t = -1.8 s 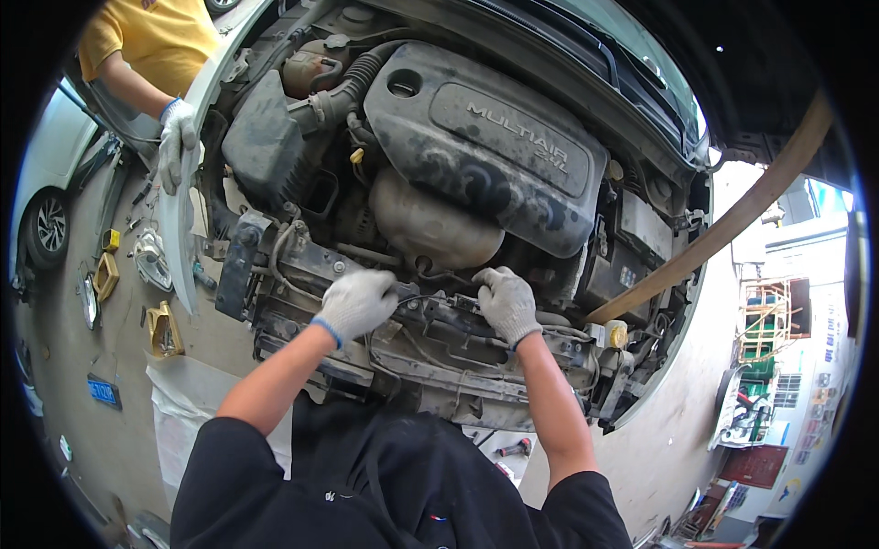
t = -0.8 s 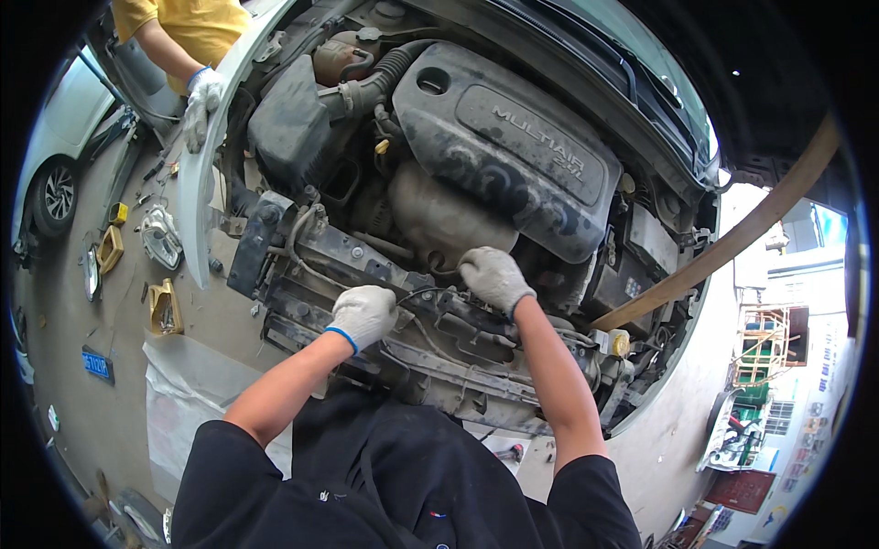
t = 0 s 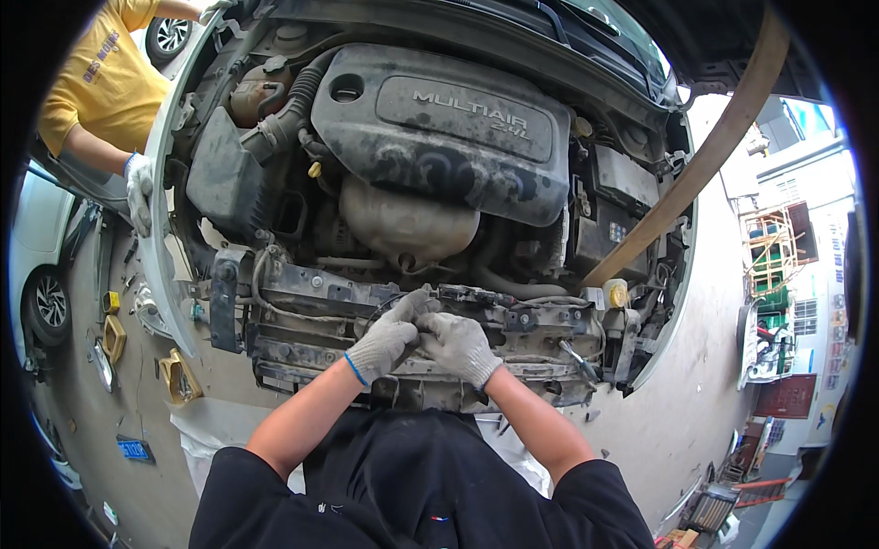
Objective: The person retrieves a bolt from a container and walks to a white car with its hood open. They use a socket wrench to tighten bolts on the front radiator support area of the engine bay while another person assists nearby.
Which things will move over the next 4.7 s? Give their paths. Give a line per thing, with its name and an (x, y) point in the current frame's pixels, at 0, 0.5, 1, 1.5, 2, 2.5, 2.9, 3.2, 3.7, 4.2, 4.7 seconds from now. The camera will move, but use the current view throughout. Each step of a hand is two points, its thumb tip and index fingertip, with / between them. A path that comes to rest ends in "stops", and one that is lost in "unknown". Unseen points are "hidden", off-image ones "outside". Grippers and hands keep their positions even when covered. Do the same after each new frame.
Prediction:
socket driver with metal shaft: hidden (502, 335) (506, 330) hidden hidden hidden hidden hidden hidden (492, 356) hidden
left hand: (415, 341)/(430, 292) (418, 292)/(426, 280) (427, 293)/(436, 291) (436, 300)/(437, 292) (428, 297)/(435, 291) stops
right hand: (421, 338)/(420, 325) (447, 312)/(452, 312) (449, 306)/(454, 308) (445, 305)/(453, 303) (440, 299)/(449, 306) (440, 297)/(449, 302) (438, 296)/(448, 300) (438, 296)/(450, 301) (442, 309)/(453, 306) (432, 318)/(443, 311) (463, 278)/(465, 277)

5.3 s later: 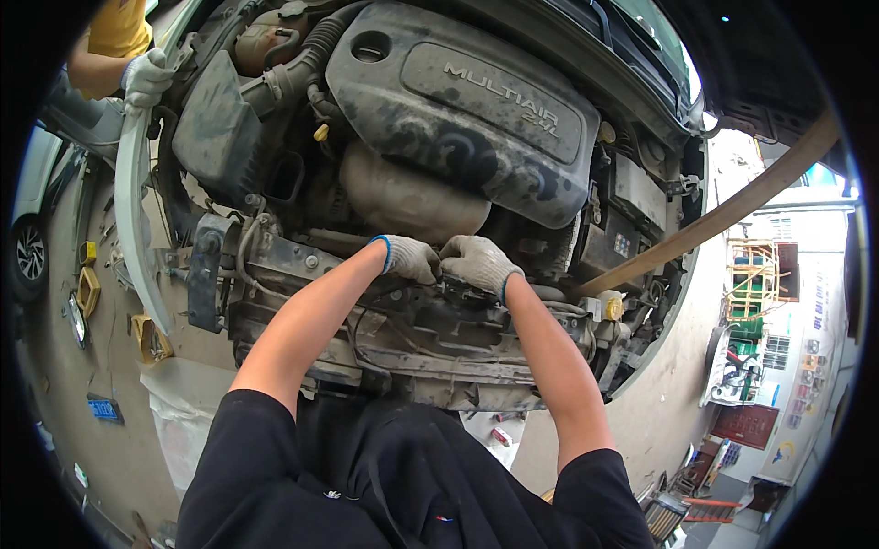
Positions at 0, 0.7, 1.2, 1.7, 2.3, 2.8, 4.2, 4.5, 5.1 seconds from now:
socket driver with metal shaft: hidden hidden hidden hidden (533, 327) (519, 291) (521, 325) (514, 327) (511, 336)
black hood latch with cable: (459, 285) (456, 292) (464, 290) (456, 290) (448, 285) (434, 284) (468, 290) stops
left hand: (429, 287)/(433, 278) (426, 289)/(433, 279) (427, 284)/(435, 278) (433, 280)/(436, 279) (432, 279)/(426, 283) (432, 282)/(425, 282) (427, 317)/(418, 315) (425, 313)/(419, 313) (421, 301)/(428, 294)
right hand: (446, 266)/(449, 259) (446, 277)/(441, 270) (460, 259)/(457, 254) (476, 313)/(474, 297) (471, 292)/(473, 284) (452, 287)/(457, 282) (449, 323)/(453, 312) (445, 329)/(446, 319) (447, 304)/(454, 305)

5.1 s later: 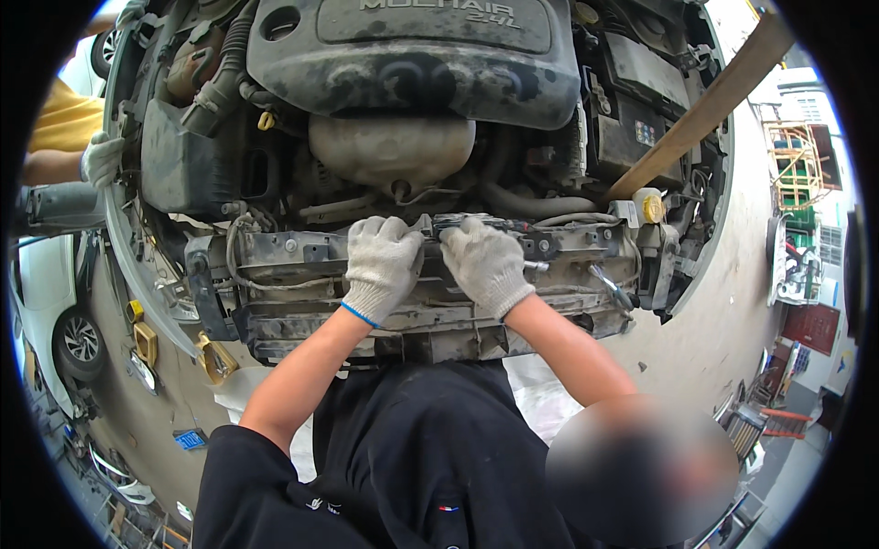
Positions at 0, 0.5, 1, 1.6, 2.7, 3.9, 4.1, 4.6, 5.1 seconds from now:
socket driver with metal shaft: (529, 265) (517, 217) (516, 217) (514, 216) (517, 213) hidden hidden hidden hidden
left hand: (416, 250)/(420, 241) (412, 248)/(415, 239) (413, 244)/(410, 241) (417, 253)/(416, 237) (423, 239)/(419, 225) (421, 246)/(436, 240) (424, 248)/(434, 241) (423, 242)/(431, 235) (425, 237)/(434, 230)
right hand: (445, 246)/(455, 245) (443, 220)/(447, 215) (445, 221)/(447, 217) (444, 223)/(446, 219) (445, 223)/(449, 220) (453, 224)/(457, 220) (438, 202)/(433, 199) (427, 223)/(428, 215) (431, 216)/(430, 209)

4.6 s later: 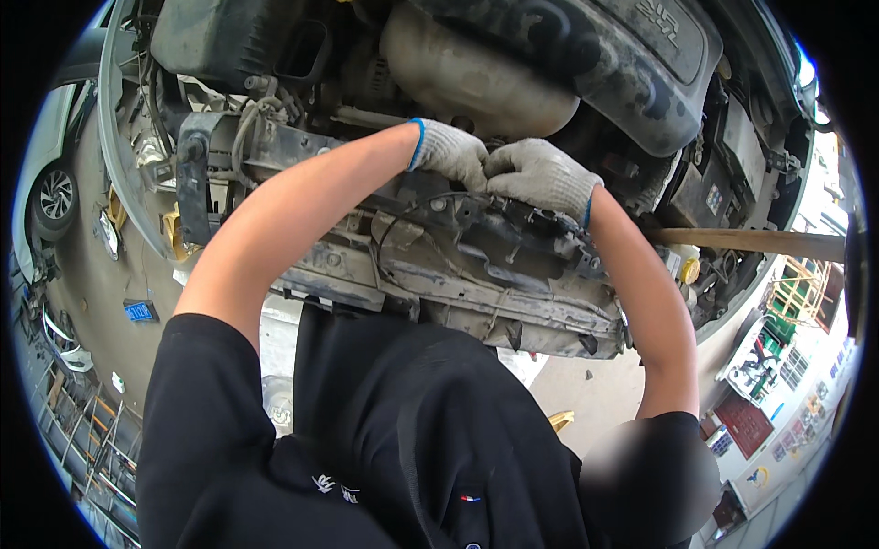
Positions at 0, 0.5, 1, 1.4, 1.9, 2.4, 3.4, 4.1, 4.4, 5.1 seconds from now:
black hood latch with cable: (505, 211) (514, 210) (515, 204) (517, 208) (518, 211) (521, 212) (515, 213) (526, 216) (521, 224) hidden
right hand: (494, 190)/(493, 178) (501, 184)/(497, 172) (500, 182)/(495, 171) (502, 187)/(495, 174) (494, 188)/(493, 177) (493, 184)/(498, 176) (499, 181)/(511, 176) (504, 188)/(509, 180) (502, 191)/(508, 186) (497, 208)/(506, 205)

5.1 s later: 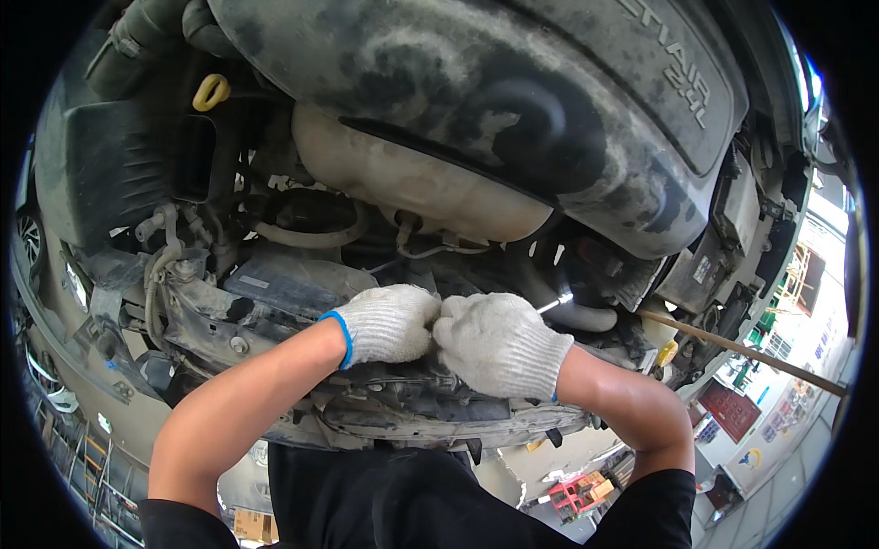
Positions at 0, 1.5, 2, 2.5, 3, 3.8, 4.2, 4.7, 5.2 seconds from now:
socket driver with metal shaft: (545, 307) hidden (505, 301) (496, 282) (492, 278) hidden hidden hidden hidden
black hood latch with cable: hidden (464, 361) (485, 346) stops
left hand: (433, 340)/(427, 328) (428, 347)/(435, 326) (427, 346)/(440, 332) (428, 343)/(441, 331) (509, 321)/(492, 288) (550, 283)/(532, 274) (548, 277)/(537, 251) (547, 275)/(541, 245) (553, 282)/(538, 242)
right hand: (449, 353)/(461, 339) (441, 338)/(469, 312) (571, 167)/(538, 192) (524, 192)/(507, 197) (496, 240)/(510, 206) (504, 218)/(498, 192) (506, 208)/(501, 193) (517, 224)/(516, 207) (522, 201)/(524, 182)

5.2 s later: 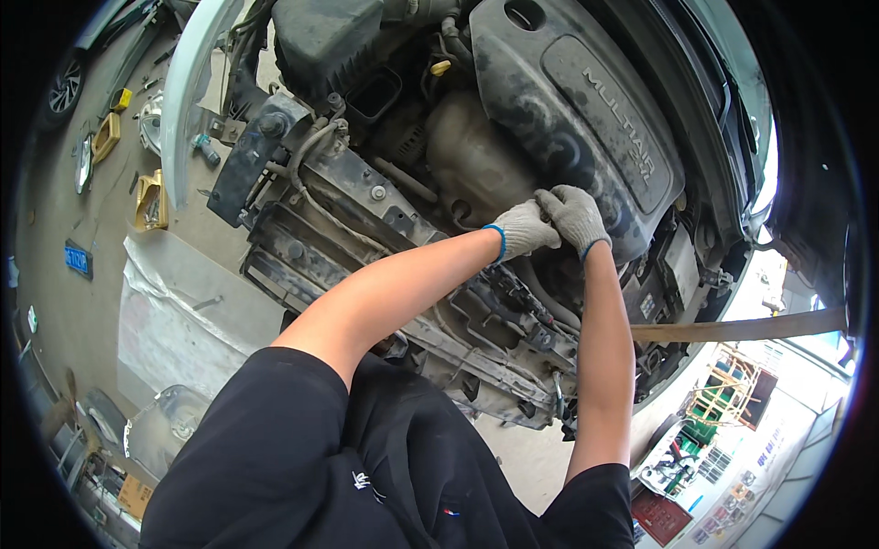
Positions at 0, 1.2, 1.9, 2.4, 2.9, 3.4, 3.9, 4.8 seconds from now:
socket driver with metal shaft: hidden (523, 231) (518, 230) (522, 224) (521, 232) (524, 226) (522, 230) (564, 230)
left hand: (556, 244)/(548, 228) (515, 278)/(506, 280) (507, 281)/(498, 277) (504, 280)/(496, 274) (506, 273)/(497, 269) (508, 275)/(499, 274) (512, 271)/(501, 272) (515, 280)/(495, 268)
right hand: (545, 200)/(546, 196) (539, 197)/(534, 205) (528, 203)/(525, 196) (531, 203)/(528, 198) (532, 204)/(530, 198) (535, 204)/(530, 200) (536, 206)/(531, 201) (592, 212)/(590, 203)

